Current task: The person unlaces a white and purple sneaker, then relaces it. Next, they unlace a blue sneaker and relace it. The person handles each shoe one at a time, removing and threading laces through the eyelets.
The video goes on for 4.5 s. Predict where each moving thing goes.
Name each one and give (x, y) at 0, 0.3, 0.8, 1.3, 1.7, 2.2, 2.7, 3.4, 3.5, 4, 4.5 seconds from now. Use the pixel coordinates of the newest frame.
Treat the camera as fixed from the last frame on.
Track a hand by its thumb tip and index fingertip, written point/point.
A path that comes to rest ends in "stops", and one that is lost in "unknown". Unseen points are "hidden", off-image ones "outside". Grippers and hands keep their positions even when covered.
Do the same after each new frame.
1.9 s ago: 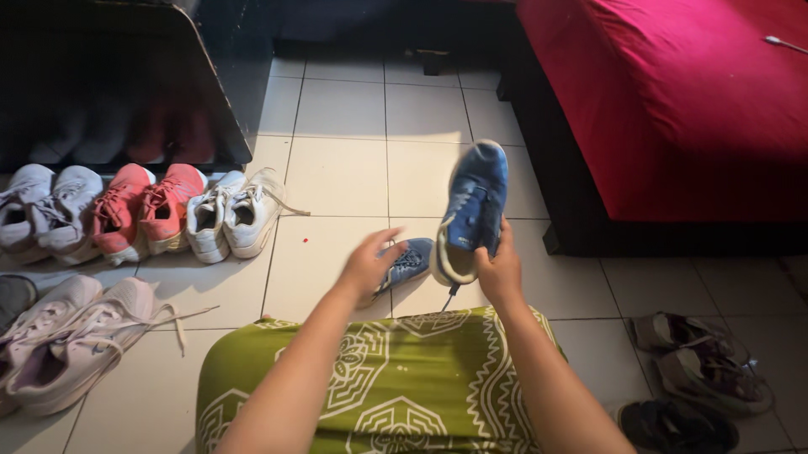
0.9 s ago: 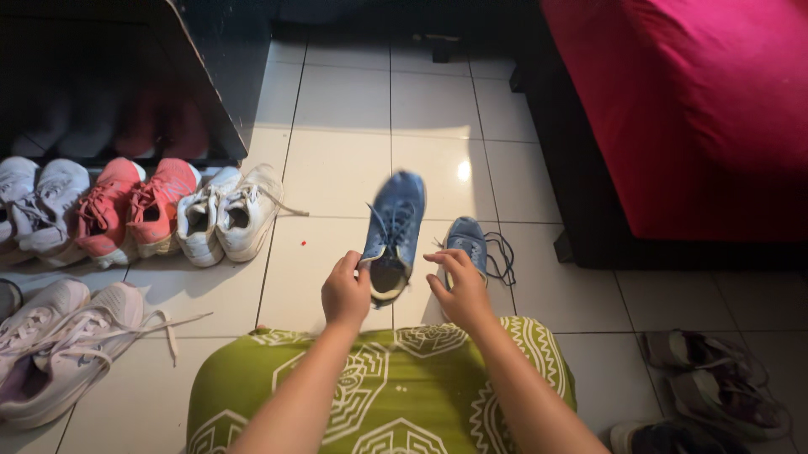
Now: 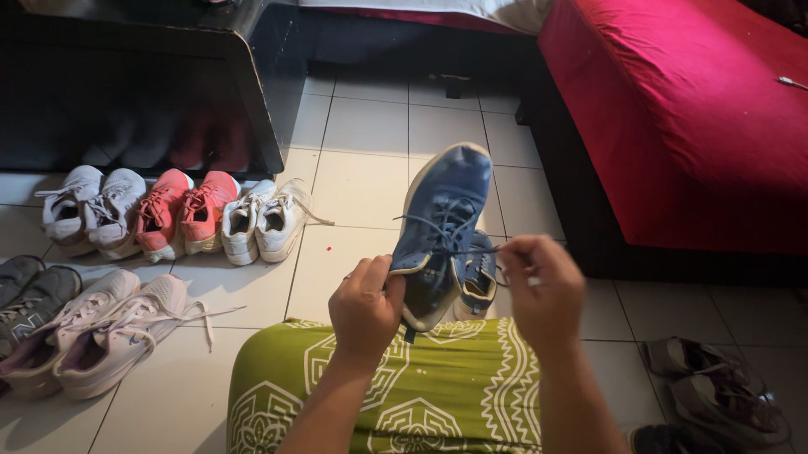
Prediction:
blue sneaker: (438, 233) (404, 227) (444, 222) (382, 225) (442, 222) (468, 221) (498, 210) (484, 208) (474, 211) (463, 232) (500, 208)
left hand: (394, 270)/(387, 261) (363, 262)/(356, 253) (401, 273)/(391, 260) (356, 266)/(346, 257) (400, 274)/(400, 253) (418, 289)/(425, 280) (357, 278)/(340, 250) (468, 298)/(455, 277) (447, 278)/(439, 249) (417, 293)/(426, 262) (443, 295)/(443, 233)
right hand: (511, 250)/(512, 251) (696, 224)/(694, 230) (442, 271)/(452, 259) (705, 212)/(678, 238) (466, 281)/(486, 243) (506, 254)/(534, 242) (531, 251)/(539, 241) (499, 257)/(505, 262) (491, 264)/(497, 271) (508, 284)/(518, 309) (513, 292)/(517, 321)

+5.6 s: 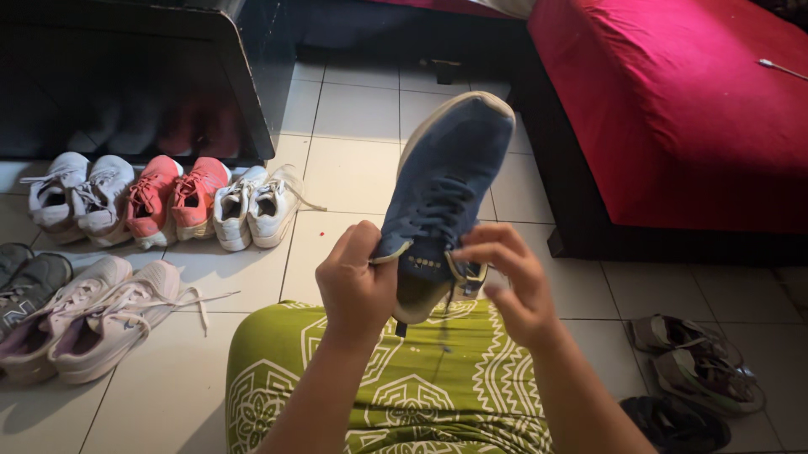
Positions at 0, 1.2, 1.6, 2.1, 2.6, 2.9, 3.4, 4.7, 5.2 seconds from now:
blue sneaker: (442, 202) (444, 210) (421, 211) (399, 197) (387, 204) (383, 194) (376, 208) (375, 196) (411, 209)
left hand: (393, 240)/(380, 245) (388, 247)/(381, 240) (375, 239)/(369, 235) (362, 232)/(352, 229) (349, 230)/(339, 231) (355, 233)/(343, 232) (354, 242)/(347, 239) (334, 232)/(333, 222) (380, 247)/(369, 244)
right hand: (472, 283)/(461, 257) (499, 241)/(483, 261) (586, 196)/(580, 160) (456, 250)/(460, 231) (486, 234)/(474, 254) (434, 233)/(435, 212) (489, 193)/(484, 200) (664, 210)/(657, 220) (460, 277)/(469, 238)

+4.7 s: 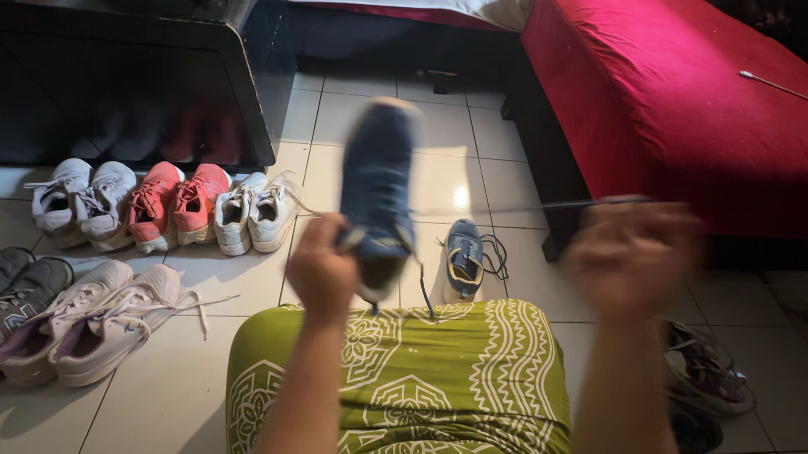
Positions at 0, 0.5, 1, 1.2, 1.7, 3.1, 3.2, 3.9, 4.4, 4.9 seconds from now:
blue sneaker: (379, 199) (413, 211) (409, 192) (441, 195) (436, 233) (491, 212) (488, 209) (469, 221) (549, 238) (453, 218)
left hand: (339, 233)/(338, 224) (384, 247)/(373, 243) (389, 250)/(391, 232) (412, 260)/(431, 225) (434, 256)/(430, 261) (445, 251)/(454, 235) (447, 251)/(459, 224) (454, 271)/(458, 262) (214, 212)/(229, 207) (427, 245)/(429, 237)
right hand: (655, 216)/(649, 225) (460, 278)/(469, 241) (464, 232)/(482, 206) (473, 229)/(495, 212) (490, 238)/(518, 212) (507, 245)/(534, 240) (509, 244)/(536, 238) (507, 244)/(528, 233) (546, 241)/(562, 229) (498, 256)/(509, 243)

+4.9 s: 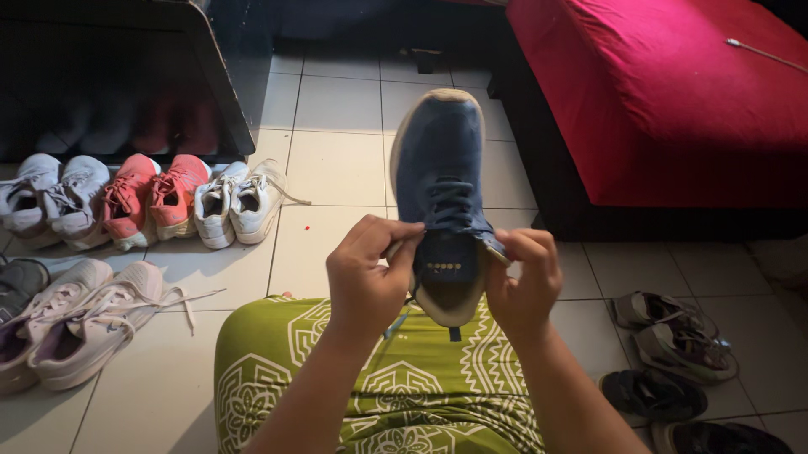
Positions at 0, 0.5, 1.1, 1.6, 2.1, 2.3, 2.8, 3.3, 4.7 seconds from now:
blue sneaker: (442, 204) (427, 229) (443, 221) (443, 220) (424, 236) (417, 226) (362, 210) (434, 224) (439, 250)
left hand: (415, 234)/(416, 226) (416, 248)/(422, 241) (424, 248)/(425, 249) (423, 246)/(427, 241) (391, 235)/(388, 230) (384, 232)/(380, 229) (350, 224)/(344, 226) (410, 255)/(412, 260) (390, 258)/(391, 258)
right hand: (490, 242)/(500, 229) (459, 272)/(453, 251) (485, 240)/(468, 247) (495, 235)/(489, 246) (597, 208)/(540, 221) (632, 232)/(533, 189) (577, 214)/(589, 207) (428, 248)/(439, 240) (636, 200)/(610, 166)

